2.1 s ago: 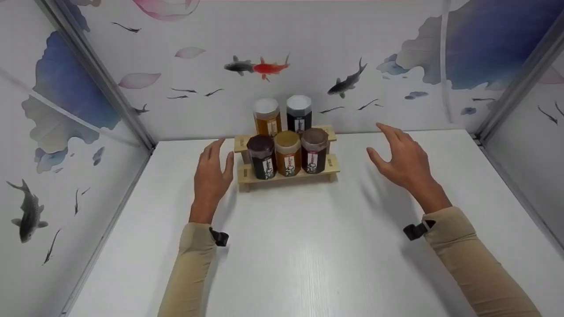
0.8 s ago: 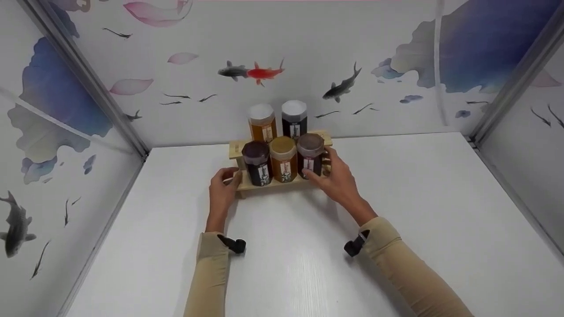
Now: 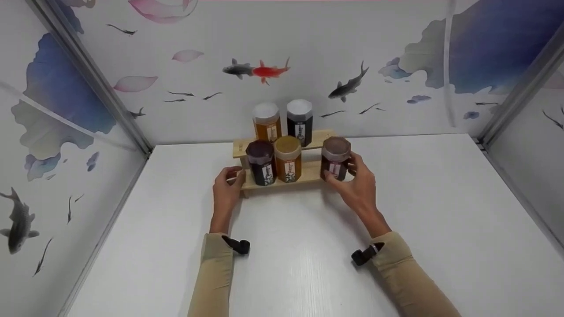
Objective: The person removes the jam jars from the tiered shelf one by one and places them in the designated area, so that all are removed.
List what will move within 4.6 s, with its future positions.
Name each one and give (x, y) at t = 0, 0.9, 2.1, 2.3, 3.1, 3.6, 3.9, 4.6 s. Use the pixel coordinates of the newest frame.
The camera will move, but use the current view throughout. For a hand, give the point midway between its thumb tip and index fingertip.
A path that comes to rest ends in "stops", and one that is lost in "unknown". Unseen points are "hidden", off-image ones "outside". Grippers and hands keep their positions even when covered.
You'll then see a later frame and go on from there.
reddish-brown jam jar: (335, 159) (353, 152) stops
orange jam jar with yellow top: (288, 159) (288, 159) (288, 159) (288, 159) (289, 159) (305, 162) (342, 150) (388, 151)
right hand: (340, 164) (357, 157) (330, 156) (312, 163) (294, 164) (310, 167) (346, 155) (391, 154)

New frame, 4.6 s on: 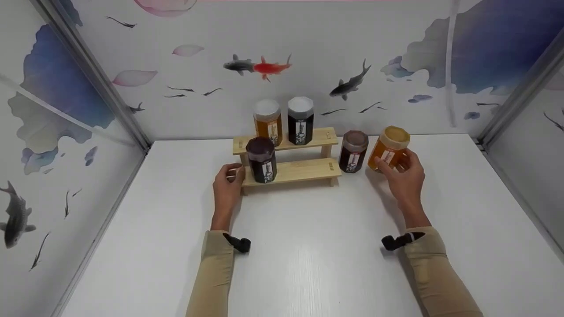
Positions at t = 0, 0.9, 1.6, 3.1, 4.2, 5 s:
dark purple jam jar: (262, 159) (262, 159) (262, 159) (262, 159) (266, 163) (301, 165)
right hand: (391, 153) (381, 159) (390, 146) (273, 163) (272, 168) (307, 170)

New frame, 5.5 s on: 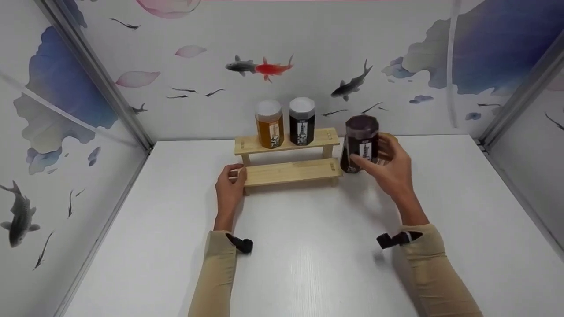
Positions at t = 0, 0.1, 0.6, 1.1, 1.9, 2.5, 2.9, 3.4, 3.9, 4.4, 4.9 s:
dark purple jam jar: (361, 140) (376, 135) (428, 134) (411, 156) stops
right hand: (367, 147) (380, 142) (427, 140) (415, 158) (413, 161) (423, 142) (397, 137) (337, 143) (314, 135) (306, 129) (309, 133)

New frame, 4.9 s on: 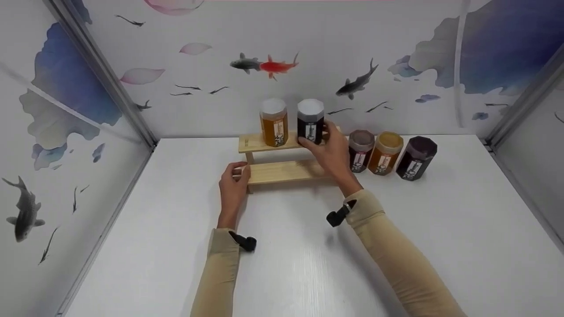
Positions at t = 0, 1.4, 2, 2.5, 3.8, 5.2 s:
black jam jar with white lid: (310, 122) (369, 170) (371, 169) stops
right hand: (314, 131) (372, 176) (374, 176) (375, 175) (337, 147) (280, 128)

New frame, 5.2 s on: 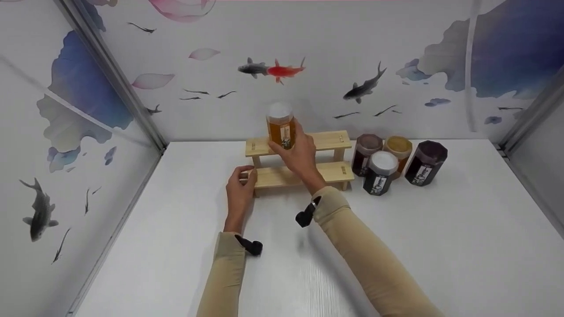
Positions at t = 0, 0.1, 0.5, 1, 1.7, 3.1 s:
amber jam jar with white lid: (281, 126) (281, 127) (286, 131) (307, 138) (392, 138) (410, 180)
right hand: (287, 132) (287, 132) (290, 138) (309, 146) (390, 147) (414, 188)

